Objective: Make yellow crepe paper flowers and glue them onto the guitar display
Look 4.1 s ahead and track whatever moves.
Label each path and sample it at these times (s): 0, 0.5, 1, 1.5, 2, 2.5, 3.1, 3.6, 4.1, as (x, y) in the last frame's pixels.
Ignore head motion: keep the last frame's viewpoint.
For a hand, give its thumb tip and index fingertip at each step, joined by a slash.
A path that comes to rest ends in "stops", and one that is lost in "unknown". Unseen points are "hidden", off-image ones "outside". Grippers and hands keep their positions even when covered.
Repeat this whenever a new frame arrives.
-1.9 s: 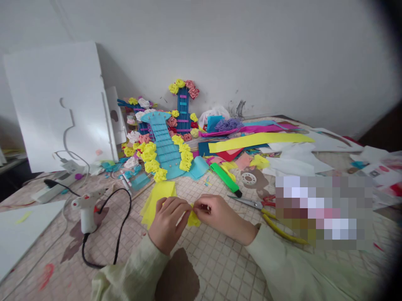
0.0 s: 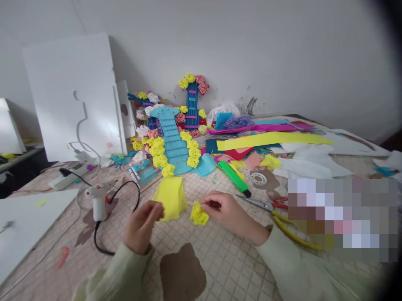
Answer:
white hot glue gun: (99, 197) (123, 214) (149, 231) (176, 250) (176, 252) (176, 254) (113, 211) (105, 205) (99, 199)

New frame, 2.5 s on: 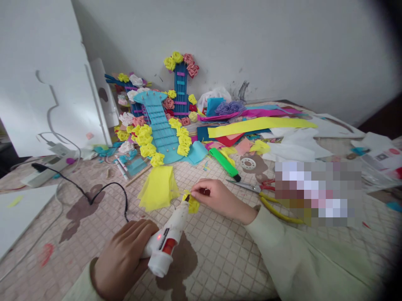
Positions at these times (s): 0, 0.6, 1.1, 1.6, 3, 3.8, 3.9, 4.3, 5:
white hot glue gun: (167, 240) (97, 205) (88, 199) (81, 194) stops
yellow crepe paper flower: (192, 203) (191, 201) (191, 201) (193, 197) (188, 200) (190, 200) (190, 199) (188, 196) (181, 192)
thin wooden stick: hidden hidden hidden hidden (185, 195) (182, 201) (182, 201) (181, 200) (198, 183)
left hand: (161, 247)/(159, 242) (113, 213)/(114, 204) unknown
right hand: (193, 194)/(190, 197) (195, 193)/(191, 197) (195, 193)/(191, 197) (197, 188)/(193, 192) (194, 198)/(192, 198) (195, 201)/(192, 195) (195, 202)/(191, 194) (192, 201)/(191, 194) (203, 186)/(202, 187)

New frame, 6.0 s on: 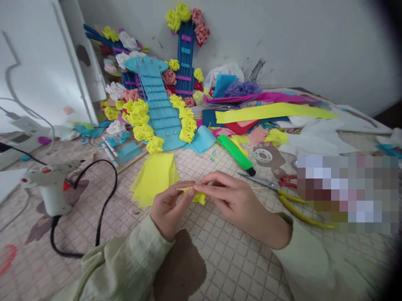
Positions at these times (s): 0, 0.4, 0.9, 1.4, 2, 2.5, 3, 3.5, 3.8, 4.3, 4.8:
yellow crepe paper flower: (197, 196) (199, 197) (198, 196) (199, 198) (196, 201) (198, 201) (199, 199) (200, 200) (201, 202) (203, 204) (202, 209)
left hand: (194, 191)/(199, 187) (197, 199)/(206, 190) (198, 201)/(202, 191) (196, 196)/(198, 194) (200, 200)/(199, 195) (192, 196)/(199, 195) (201, 197)/(199, 193) (200, 198)/(201, 194) (199, 195)/(199, 194) (199, 198)/(199, 196) (201, 202)/(200, 202)
right hand: (210, 193)/(191, 190) (202, 192)/(199, 185) (204, 191)/(201, 187) (203, 194)/(198, 191) (204, 194)/(194, 194) (205, 192)/(196, 195) (205, 192)/(196, 193) (204, 192)/(196, 194) (205, 193)/(197, 196) (202, 196)/(197, 193) (204, 197)/(199, 200)

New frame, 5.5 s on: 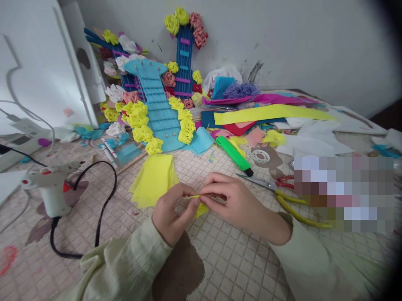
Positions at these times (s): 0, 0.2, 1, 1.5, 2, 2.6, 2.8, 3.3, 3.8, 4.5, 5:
white hot glue gun: (51, 186) (51, 186) (51, 186) (39, 183) (90, 207) (177, 246) (179, 245) (181, 246) (179, 247) (53, 188) (42, 182)
yellow crepe paper flower: (200, 207) (202, 205) (204, 194) stops
thin wooden stick: (193, 196) (195, 197) (204, 182) (201, 186) hidden hidden hidden hidden hidden hidden hidden
left hand: (196, 199)/(197, 200) (196, 198)/(197, 199) (83, 229)/(71, 230) (51, 186)/(49, 197) unknown
right hand: (203, 198)/(198, 202) (202, 199)/(197, 201) (210, 184)/(205, 191) stops

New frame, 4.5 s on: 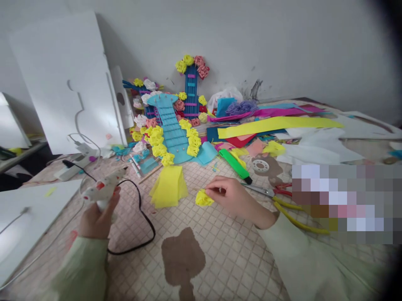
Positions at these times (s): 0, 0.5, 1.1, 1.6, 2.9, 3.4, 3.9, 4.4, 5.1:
yellow crepe paper flower: (204, 198) (204, 198) (204, 199) (203, 198) (198, 198) (195, 193) (194, 193) (182, 183) (198, 198)
thin wooden stick: hidden hidden hidden hidden (199, 193) (201, 193) (202, 193) (209, 180) hidden
left hand: (114, 192)/(112, 194) (111, 186)/(105, 201) (153, 219)/(153, 205) (204, 197)/(201, 193) (203, 204)/(201, 192) (199, 196)/(195, 189) (197, 194)/(194, 189) (181, 182)/(178, 179) (197, 198)/(198, 184)
right hand: (208, 191)/(204, 195) (209, 191)/(205, 195) (207, 192)/(204, 196) (207, 191)/(203, 195) (205, 197)/(202, 193) (210, 195)/(193, 191) (207, 194)/(197, 187) (216, 183)/(211, 177) (198, 199)/(198, 191)

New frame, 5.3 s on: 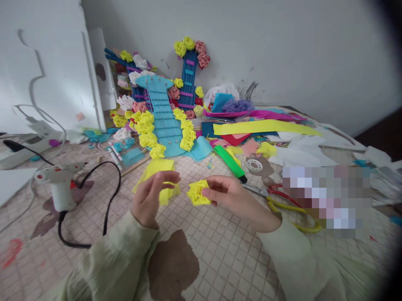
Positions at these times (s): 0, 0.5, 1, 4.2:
white hot glue gun: (60, 182) (60, 182) (60, 182) (256, 171)
yellow crepe paper flower: (199, 193) (200, 185) (192, 191) (147, 148)
left hand: (164, 173)/(175, 175) (167, 192)/(166, 176) (191, 202)/(186, 179) (131, 141)/(151, 143)
right hand: (201, 192)/(200, 193) (206, 187)/(202, 182) (210, 193)/(201, 192) (259, 185)/(244, 198)

